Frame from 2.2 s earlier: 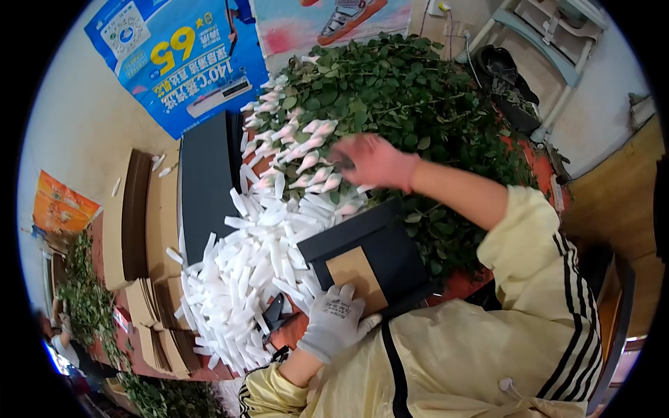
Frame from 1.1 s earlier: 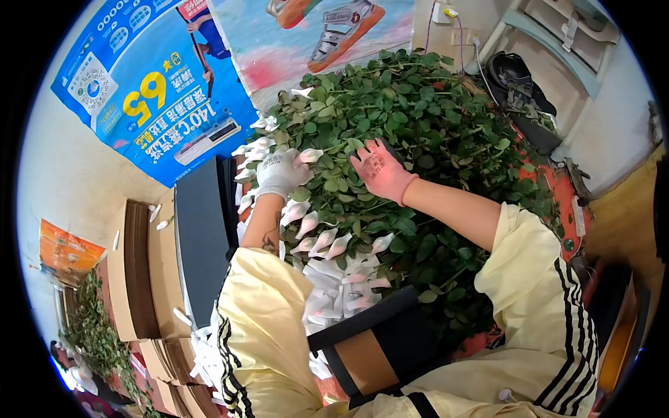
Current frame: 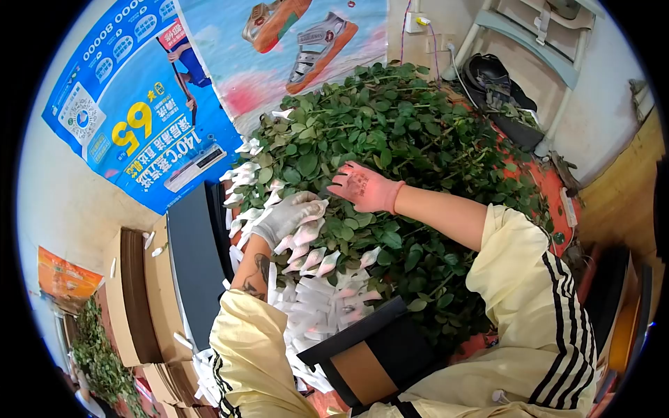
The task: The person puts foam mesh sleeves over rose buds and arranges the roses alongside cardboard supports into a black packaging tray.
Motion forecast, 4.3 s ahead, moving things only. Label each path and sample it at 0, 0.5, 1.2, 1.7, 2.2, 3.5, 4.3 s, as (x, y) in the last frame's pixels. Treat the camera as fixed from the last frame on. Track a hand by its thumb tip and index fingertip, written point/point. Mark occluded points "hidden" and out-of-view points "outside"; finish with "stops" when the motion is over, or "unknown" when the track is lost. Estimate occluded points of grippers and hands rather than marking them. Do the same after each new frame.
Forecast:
bunch of pink roses: (340, 204) (333, 202) (327, 206) (425, 79) (614, 72) (398, 361) (396, 374)
left hand: (319, 204)/(320, 203) (268, 171)/(265, 158) (267, 201)/(261, 189) (307, 247)/(313, 220) (235, 367)/(236, 329) (352, 403)/(334, 392) (348, 387)/(337, 372)
right hand: (352, 201)/(331, 186) (344, 201)/(337, 188) (338, 205)/(322, 196) (434, 81)/(429, 53) unknown

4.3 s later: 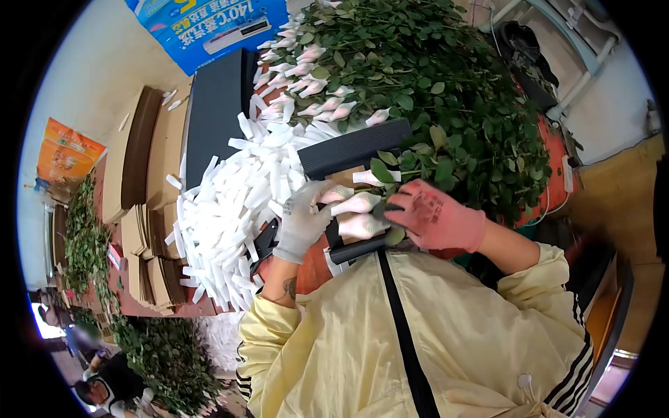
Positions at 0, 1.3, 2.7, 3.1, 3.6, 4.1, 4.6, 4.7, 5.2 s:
bunch of pink roses: (392, 196) (385, 203) (386, 208) (394, 202) (383, 210) (387, 201) (383, 197) stops
white foam mesh sleeve: (374, 178) (374, 178) (374, 178) (376, 168) (344, 180) (345, 175) stops
left hand: (338, 206)/(331, 185) (358, 248)/(353, 231) (378, 249)/(362, 214) (385, 236)/(360, 191) (383, 236)/(361, 195) (366, 220)/(359, 181) (342, 234)/(335, 224) (343, 241)/(336, 231) (344, 242)/(331, 240)
right hand: (409, 229)/(389, 211) (386, 213)/(373, 194) (376, 191)/(369, 188) (393, 175)/(386, 162) (373, 177)/(363, 167) (371, 178)/(361, 171) (386, 234)/(368, 213) (384, 233)/(367, 211) (390, 225)/(373, 213)

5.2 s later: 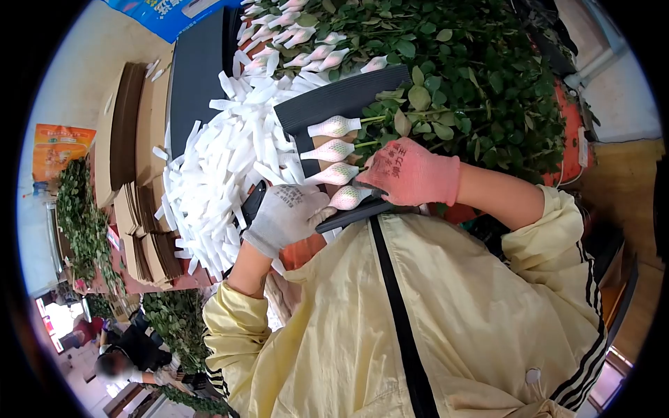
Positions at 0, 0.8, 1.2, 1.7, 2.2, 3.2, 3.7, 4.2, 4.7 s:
bunch of pink roses: (371, 159) (366, 155) (358, 156) (363, 157) (357, 158) (354, 169) (362, 169) stops
white foam mesh sleeve: (347, 198) (336, 199) (329, 204) hidden hidden hidden hidden hidden hidden
white foam mesh sleeve: (331, 152) (331, 152) (331, 152) (331, 152) (331, 152) (325, 163) hidden hidden hidden
left hand: (330, 210)/(316, 207) (348, 229)/(352, 204) (347, 236)/(350, 211) (314, 196)/(304, 194) (333, 208)/(332, 186) (309, 179)/(302, 170) (254, 183)/(252, 174) (331, 183)/(331, 162) (335, 185)/(332, 163)
right hand: (384, 190)/(364, 176) (386, 200)/(366, 180) (369, 178)/(353, 162) (370, 176)/(355, 165) (370, 178)/(355, 166) (368, 160)/(348, 145) (365, 158)/(348, 144) (369, 143)/(358, 117) (359, 139)/(341, 115)

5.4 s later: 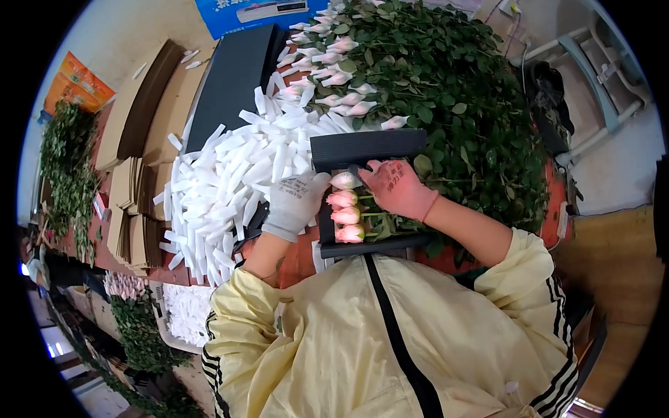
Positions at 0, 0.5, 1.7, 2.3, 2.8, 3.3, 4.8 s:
bunch of pink roses: (374, 214) (373, 211) (390, 204) stops
single pink rose: hidden hidden (399, 73) (396, 44) (554, 9) outside hidden
white foam mesh sleeve: hidden hidden (370, 59) (351, 38) hidden hidden hidden
left hand: (321, 186)/(322, 177) (310, 200)/(320, 175) (353, 195)/(359, 180) (353, 194)/(357, 182) (355, 196)/(359, 181) (354, 198)/(358, 181) (404, 62)/(401, 49)
right hand: (375, 188)/(363, 171) (371, 188)/(363, 178) (400, 70)/(397, 68) (396, 38)/(392, 36) unknown

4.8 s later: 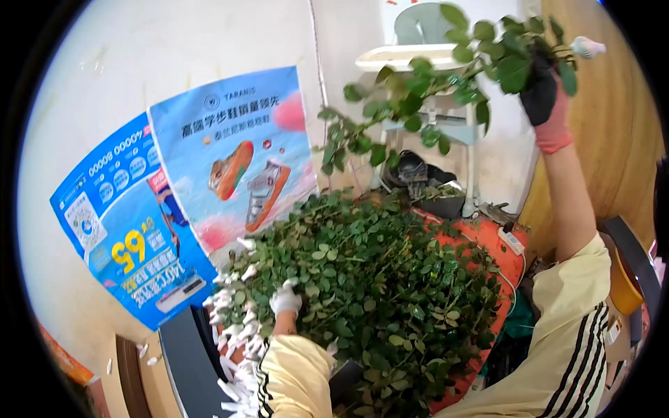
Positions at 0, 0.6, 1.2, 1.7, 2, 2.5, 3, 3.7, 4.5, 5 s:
bunch of pink roses: (369, 416) (369, 416) (369, 416) (369, 416) (369, 416) (369, 416) (369, 416) outside outside outside
single pink rose: (455, 84) (390, 210) (326, 376) (355, 377) (373, 383) (410, 268) (346, 388) (346, 397) stops
white foam mesh sleeve: (586, 47) (359, 196) outside hidden hidden hidden hidden hidden hidden hidden
left hand: (300, 295)/(290, 285) (299, 285)/(287, 260) outside outside outside outside outside outside outside outside
right hand: (537, 65)/(530, 44) (410, 197)/(394, 172) (330, 405)/(304, 389) (356, 389)/(336, 387) (375, 394)/(357, 397) (454, 257)/(451, 241) (359, 397)/(340, 402) (349, 404)/(338, 405) outside outside

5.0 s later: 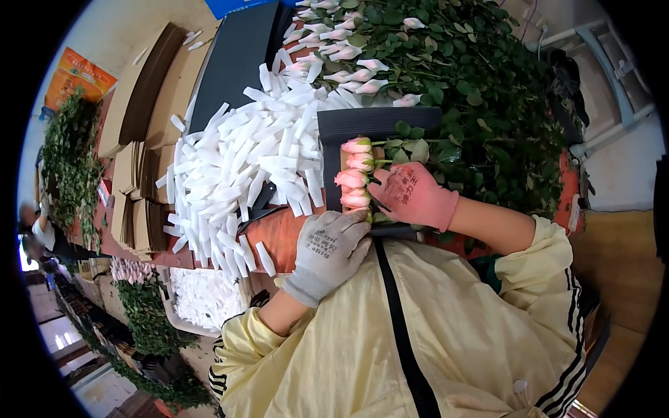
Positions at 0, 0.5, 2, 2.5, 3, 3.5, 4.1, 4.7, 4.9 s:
left hand: (368, 244)/(366, 227) (377, 233)/(370, 207) (371, 216)/(369, 189) (366, 199)/(360, 167) (336, 192)/(333, 180) (340, 218)/(336, 213) (337, 177)/(335, 179) (342, 177)/(334, 180) (345, 175)/(338, 178)
right hand: (386, 204)/(381, 191) (384, 193)/(383, 173) (381, 172)/(377, 159) (386, 157)/(387, 141) (383, 157)/(380, 146) (380, 155)/(378, 148) (391, 181)/(393, 160) (387, 187)/(383, 156) (390, 185)/(385, 159)

